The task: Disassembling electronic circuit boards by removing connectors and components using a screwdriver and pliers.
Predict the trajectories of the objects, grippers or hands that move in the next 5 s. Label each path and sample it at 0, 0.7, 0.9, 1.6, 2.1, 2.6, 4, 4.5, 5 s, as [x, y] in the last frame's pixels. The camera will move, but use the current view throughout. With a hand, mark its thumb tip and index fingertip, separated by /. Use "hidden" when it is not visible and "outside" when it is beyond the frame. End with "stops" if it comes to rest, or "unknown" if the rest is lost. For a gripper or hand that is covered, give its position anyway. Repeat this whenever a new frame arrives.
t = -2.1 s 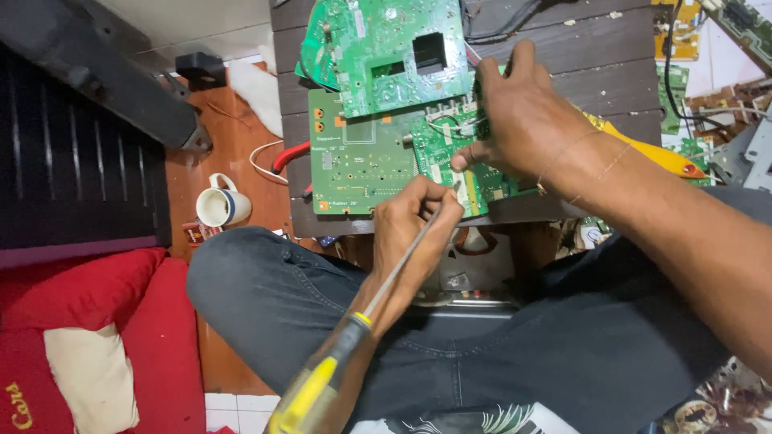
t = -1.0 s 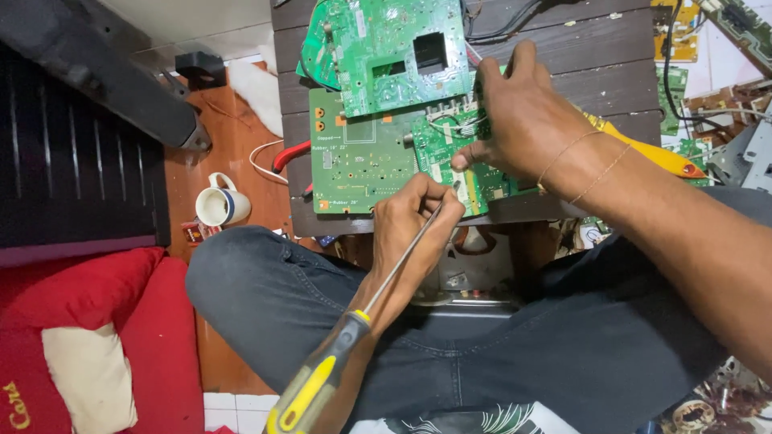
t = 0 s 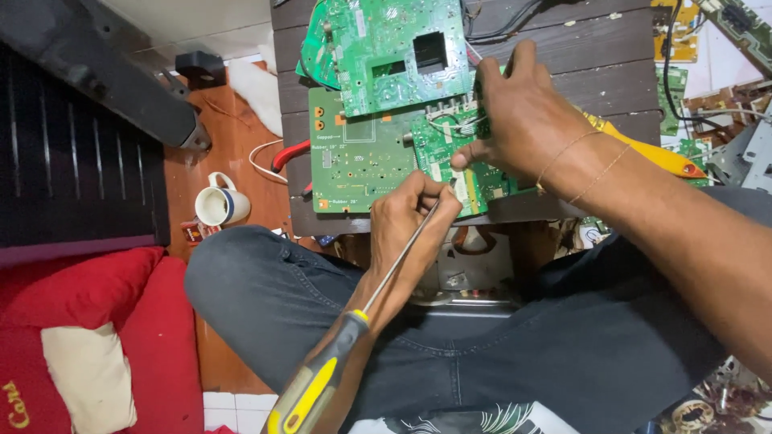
yellow and grey screwdriver: [365, 307] [363, 308] [364, 310] [364, 305] [371, 310] [442, 337] [435, 344] [335, 339] [327, 363]
small green circuit board with white connectors and wires: [464, 162] [466, 158] [465, 158] [467, 159] [466, 161] [465, 162] [465, 160] [464, 163] [481, 155]
left hand: [450, 198]/[443, 206] [452, 202]/[448, 210] [450, 202]/[446, 211] [453, 203]/[449, 206] [450, 204]/[446, 210] [446, 197]/[442, 204] [448, 208]/[445, 210] [390, 175]/[386, 177] [399, 196]/[390, 202]
right hand: [459, 166]/[482, 65] [460, 160]/[475, 49] [458, 164]/[477, 53] [459, 165]/[476, 54] [459, 167]/[476, 57] [460, 167]/[479, 55] [458, 166]/[481, 59] [452, 179]/[473, 60] [505, 100]/[512, 74]

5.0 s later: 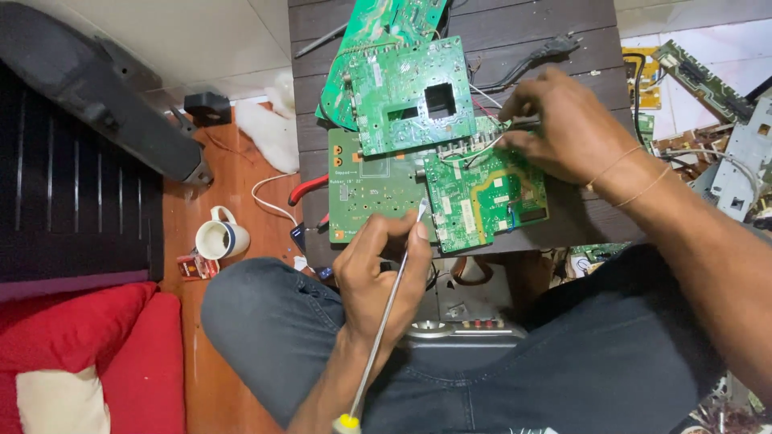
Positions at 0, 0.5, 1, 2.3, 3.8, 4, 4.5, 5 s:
yellow and grey screwdriver: [361, 389] [281, 376] [323, 327] [419, 265] [453, 288] [436, 295] [428, 279] [393, 286]
small green circuit board with white connectors and wires: [482, 189] [480, 182] [480, 182] [480, 182] [480, 182] [480, 182] [480, 173] [475, 170]
left hand: [423, 232]/[415, 237] [417, 246]/[416, 237] [416, 244]/[418, 225] [497, 221]/[496, 214] [580, 170]/[590, 144] [504, 152]/[517, 135] [485, 140]/[483, 130] [480, 158]/[485, 164]
right hand: [507, 144]/[513, 121] [550, 85]/[568, 93] [555, 108]/[562, 104] [607, 176]/[614, 166] [592, 121]/[594, 94] [590, 126]/[597, 106] [554, 121]/[562, 112] [513, 113]/[539, 108]

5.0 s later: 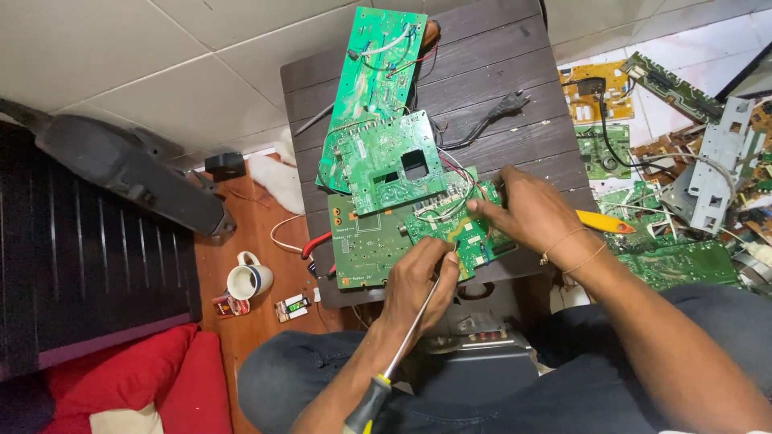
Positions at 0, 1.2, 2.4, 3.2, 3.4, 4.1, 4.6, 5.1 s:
yellow and grey screwdriver: [388, 371] [369, 371] [333, 328] [391, 359] [386, 359] [371, 356] [378, 356] [397, 362]
left hand: [450, 253]/[456, 253] [390, 256]/[390, 268] [426, 240]/[431, 245] [449, 259]/[448, 253] [447, 257]/[445, 255] stops
right hand: [478, 202]/[502, 188] [472, 207]/[491, 186] [473, 218]/[491, 193] [466, 217]/[492, 186] [466, 218]/[490, 187] [466, 221]/[489, 190] [462, 218]/[487, 192] [462, 222]/[481, 193]

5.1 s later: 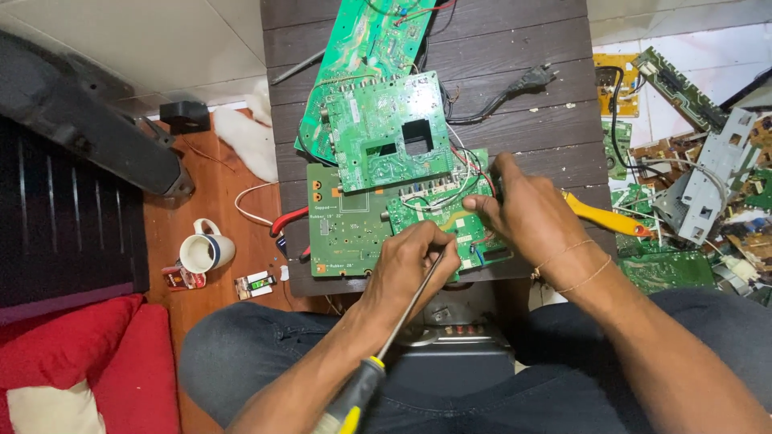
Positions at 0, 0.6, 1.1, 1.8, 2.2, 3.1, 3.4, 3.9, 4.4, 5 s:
yellow and grey screwdriver: [384, 350] [377, 329] [379, 330] [391, 340] [380, 328] [359, 314] [246, 322] [250, 320] [236, 332] [311, 352]
left hand: [452, 244]/[449, 243] [456, 239]/[452, 241] [456, 237]/[451, 241] [454, 237]/[449, 237] [456, 241]/[450, 246] [446, 238]/[445, 242] [374, 195]/[380, 200] [383, 202]/[384, 219] [352, 192]/[359, 208] [359, 199]/[348, 215]
right hand: [469, 203]/[492, 175] [471, 204]/[494, 178] [470, 202]/[494, 177] [466, 205]/[492, 180] [465, 202]/[492, 179] [466, 201]/[493, 177] [473, 198]/[494, 176] [474, 197]/[503, 163] [467, 199]/[499, 172] [473, 192]/[503, 161]

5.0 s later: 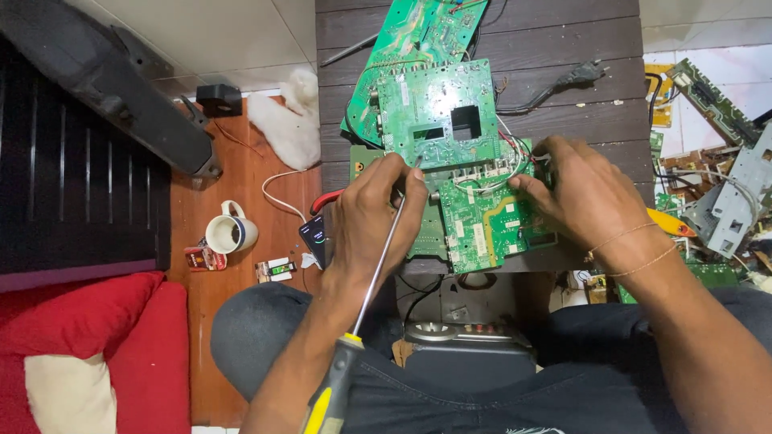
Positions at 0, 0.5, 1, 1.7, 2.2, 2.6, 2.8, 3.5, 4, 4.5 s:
yellow and grey screwdriver: [358, 324] [323, 285] [319, 295] [358, 325] [405, 333] [371, 325] [380, 336] [404, 360] [401, 350] [391, 341]
left hand: [414, 176]/[401, 193] [417, 189]/[410, 207] [427, 194]/[424, 202] [442, 204]/[441, 196] [475, 218]/[470, 212] [460, 215]/[456, 212] [467, 235]/[462, 231] [473, 244]/[470, 236] [486, 242]/[483, 239] [486, 239]/[481, 237]
right hand: [517, 182]/[548, 153] [520, 188]/[546, 137] [494, 184]/[501, 161] [491, 206]/[501, 159] [498, 194]/[510, 156] [500, 194]/[514, 157] [500, 197]/[516, 156] [477, 213]/[520, 157] [492, 209]/[526, 154] [493, 206]/[532, 157]

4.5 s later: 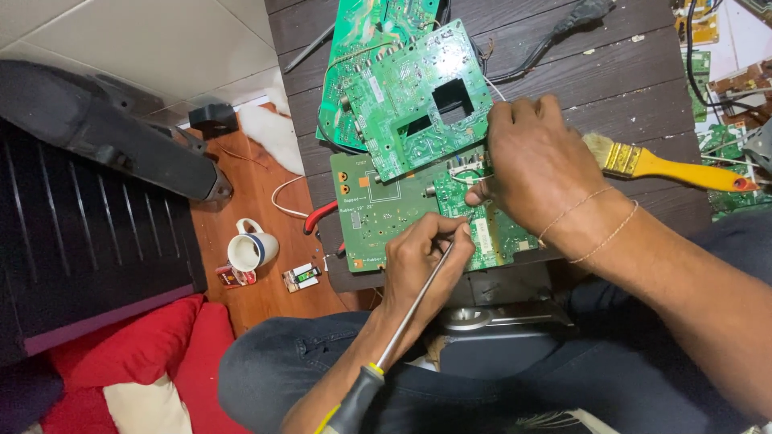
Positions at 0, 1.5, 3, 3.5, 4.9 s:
yellow and grey screwdriver: [381, 358] [390, 356] [359, 233] outside [506, 18]
red-handled pliers: [329, 225] [329, 225] [329, 225] [329, 225] [314, 214]
left hand: [465, 235]/[461, 233] [470, 230]/[463, 231] [429, 220]/[446, 218] [406, 188]/[404, 175] [289, 217]/[268, 221]
right hand: [473, 194]/[505, 133] [486, 192]/[495, 134] [396, 298]/[374, 222] outside/[591, 13] [524, 58]/[545, 40]

